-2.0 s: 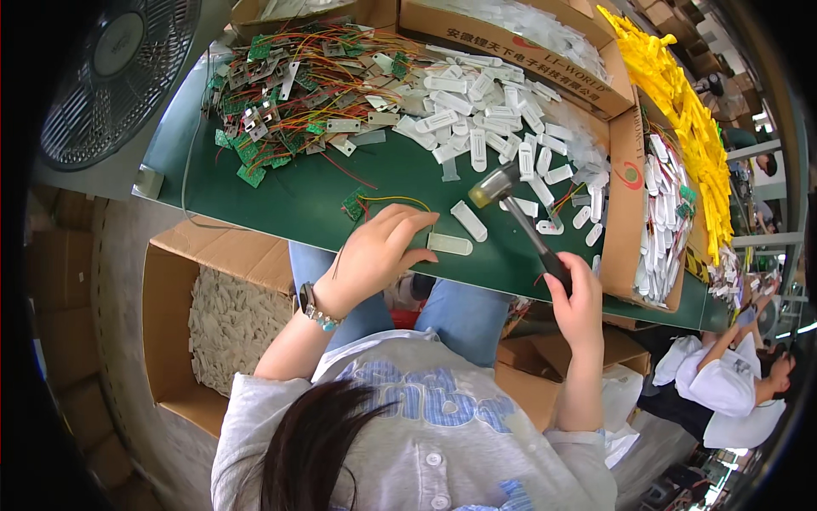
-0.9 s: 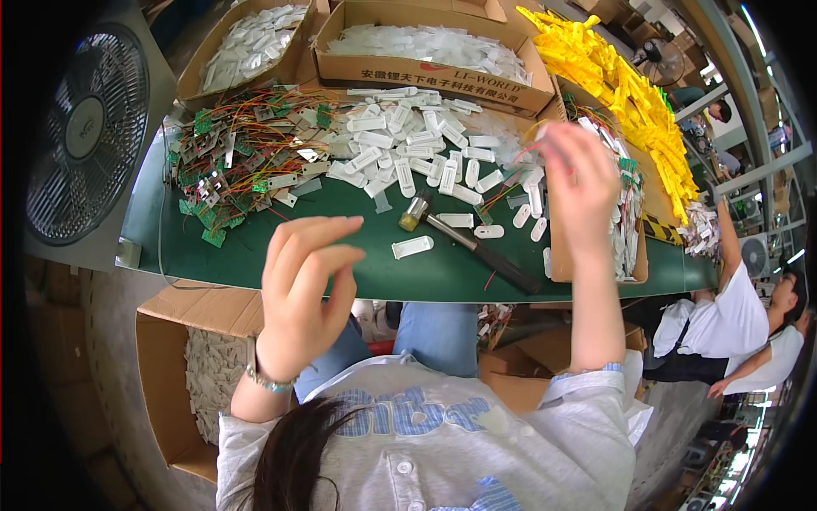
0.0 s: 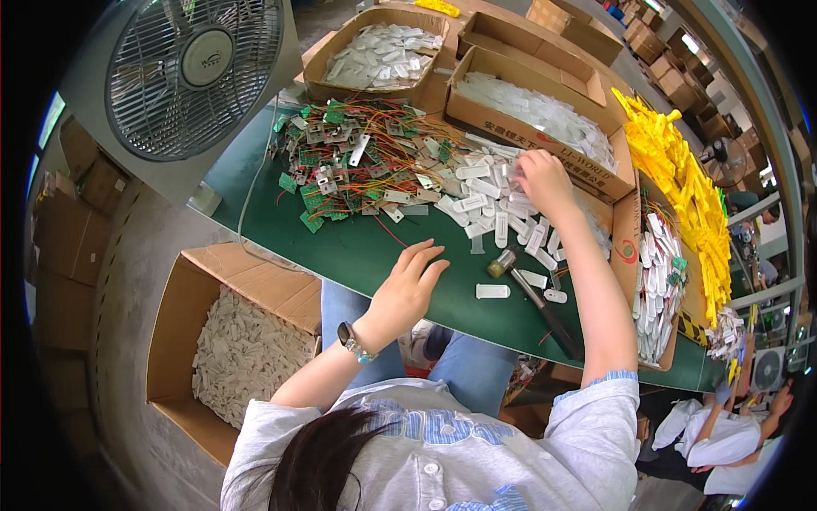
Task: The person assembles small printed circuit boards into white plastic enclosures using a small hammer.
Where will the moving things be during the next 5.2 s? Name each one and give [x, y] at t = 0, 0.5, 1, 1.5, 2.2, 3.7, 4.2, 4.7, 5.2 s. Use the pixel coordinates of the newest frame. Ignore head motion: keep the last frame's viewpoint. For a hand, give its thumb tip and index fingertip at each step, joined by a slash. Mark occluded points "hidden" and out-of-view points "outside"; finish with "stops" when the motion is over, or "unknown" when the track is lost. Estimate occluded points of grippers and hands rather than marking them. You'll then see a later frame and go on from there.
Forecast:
white plastic enclosure: [517, 172] [468, 308] [458, 303] [459, 306] [465, 298] [456, 306] [458, 307] stops
green circuit board with red and yellow wires: hidden hidden hidden [406, 110] [386, 242] [376, 271] [384, 260] [388, 258] [390, 259]
left hand: [423, 284]/[442, 263] [425, 170]/[434, 163] [410, 69]/[410, 63] [419, 49]/[415, 44] [404, 268]/[417, 259] [427, 324]/[438, 314] [434, 318]/[450, 293] [436, 315]/[450, 297] [441, 319]/[453, 299]
right hand: [517, 180]/[519, 166] [476, 318]/[472, 310] [466, 321]/[463, 309] [467, 322]/[463, 309] [474, 312]/[473, 300] [466, 323]/[460, 308] [464, 325]/[459, 309] [464, 327]/[459, 313] [572, 197]/[581, 194]

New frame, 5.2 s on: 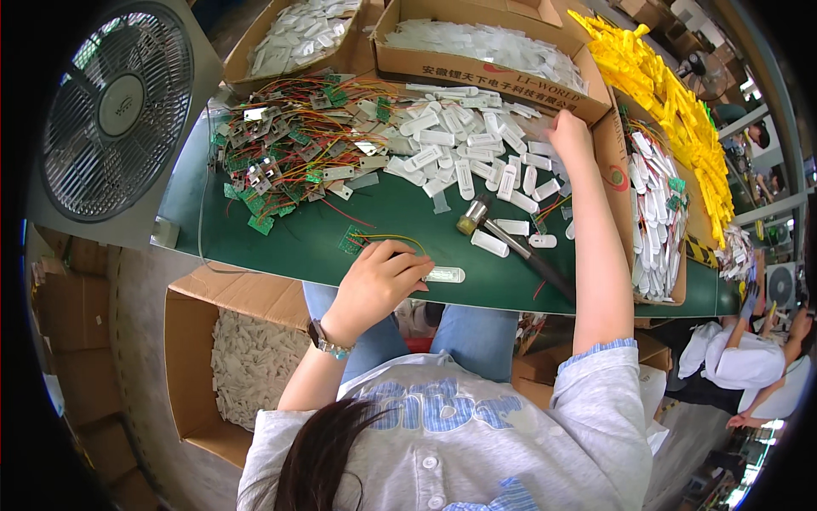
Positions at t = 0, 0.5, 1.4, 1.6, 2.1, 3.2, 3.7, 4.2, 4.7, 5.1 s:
small hammer with black handle: [513, 245] [513, 245] [513, 245] [513, 245] [513, 245] [515, 241] [492, 257] [457, 236] [453, 235] [503, 273]
translucent plastic cover: hidden [541, 130] [473, 254] [470, 256] [440, 276] [448, 275] stops
right hand: [546, 128]/[555, 123] [537, 135]/[550, 125] [474, 265]/[471, 250] [474, 266]/[473, 252] [446, 286]/[439, 275] [540, 272]/[553, 257] [502, 294]/[516, 285] [457, 285]/[474, 271] [456, 282]/[470, 270] [514, 308]/[518, 296]

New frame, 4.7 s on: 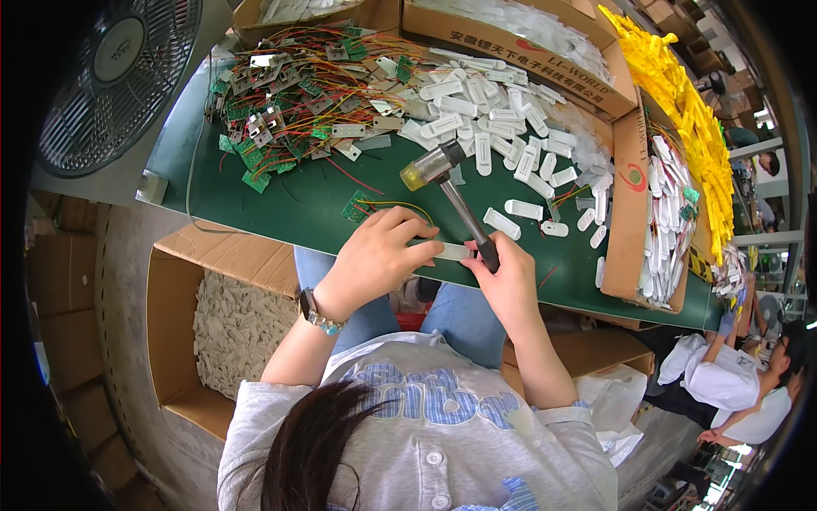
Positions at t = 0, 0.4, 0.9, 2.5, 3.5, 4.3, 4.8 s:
small hammer with black handle: [463, 211] [511, 257] [564, 278] hidden [516, 222] [516, 228] [526, 238]
right hand: [461, 260]/[477, 249] [518, 294]/[523, 283] [556, 314]/[565, 298] [536, 245]/[546, 230] [532, 247]/[544, 233] [528, 250]/[540, 237] [464, 267]/[469, 237]

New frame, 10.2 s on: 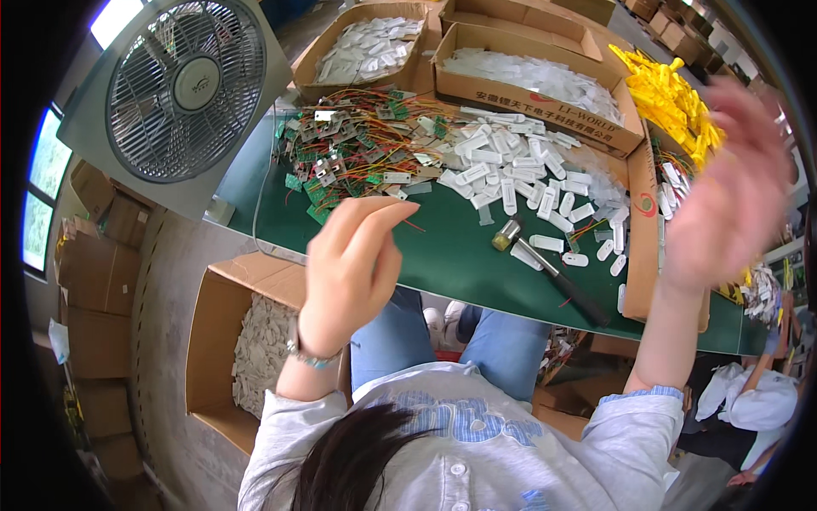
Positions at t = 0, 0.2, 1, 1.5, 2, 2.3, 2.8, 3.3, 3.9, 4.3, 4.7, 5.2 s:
white plastic enclosure: hidden [490, 154] [476, 267] [476, 270] [472, 272] [480, 272] [482, 276] [486, 277] [483, 276] stops
circuit board with red and yellow wires: hidden hidden hidden [359, 157] [399, 197] [383, 239] [387, 247] [389, 246] [396, 236] [396, 238] [396, 243] [398, 245]
left hand: [384, 239]/[408, 214] [411, 241]/[427, 229] [408, 163]/[415, 151] [353, 133]/[350, 124] [388, 193]/[396, 184] [451, 256]/[455, 249] [467, 265]/[466, 261] [472, 267]/[472, 262] [452, 268]/[460, 262] [453, 271]/[461, 267] [447, 285]/[458, 278] [453, 279]/[464, 259]
right hand: [637, 130]/[632, 84] [502, 156]/[499, 146] [486, 287]/[485, 271] [487, 290]/[487, 271] [487, 276]/[481, 260] [493, 288]/[489, 266] [494, 293]/[486, 271] [496, 293]/[492, 266] [497, 298]/[482, 275] [486, 298]/[479, 275] stops

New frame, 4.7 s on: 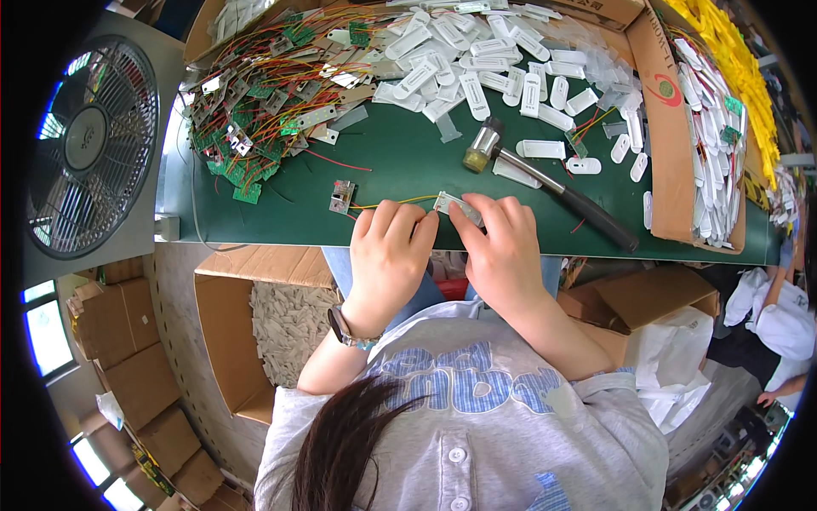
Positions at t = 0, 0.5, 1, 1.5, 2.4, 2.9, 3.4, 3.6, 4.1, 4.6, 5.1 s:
small hammer with black handle: [549, 183] [549, 183] [549, 183] [549, 183] [549, 183] [549, 183] [549, 183] [549, 183] [565, 178] [564, 222] [597, 165]
circuit board with red and yellow wires: [342, 197] [343, 199] [356, 179] [360, 183] [365, 182] [361, 186] [362, 184] [357, 186] [363, 181] stops
translucent plastic cover: hidden hidden hidden hidden [581, 59] [456, 206] [460, 206] [463, 207] [468, 204] stops
left hand: [421, 228]/[431, 217] [425, 219]/[432, 192] [430, 221]/[444, 191] [442, 220]/[452, 196] [447, 220]/[453, 191] [445, 224]/[442, 178] [442, 220]/[444, 200] [439, 218]/[441, 200] [444, 215]/[446, 193] [447, 216]/[448, 186] [450, 220]/[436, 174]
right hand: [463, 232]/[455, 206] [470, 228]/[455, 208] [468, 228]/[456, 209] [484, 214]/[467, 200] [579, 68]/[587, 54] [474, 222]/[462, 207] [472, 229]/[459, 205] [536, 216]/[541, 184] [585, 242]/[600, 226] [593, 269]/[605, 254] [594, 228]/[607, 203]

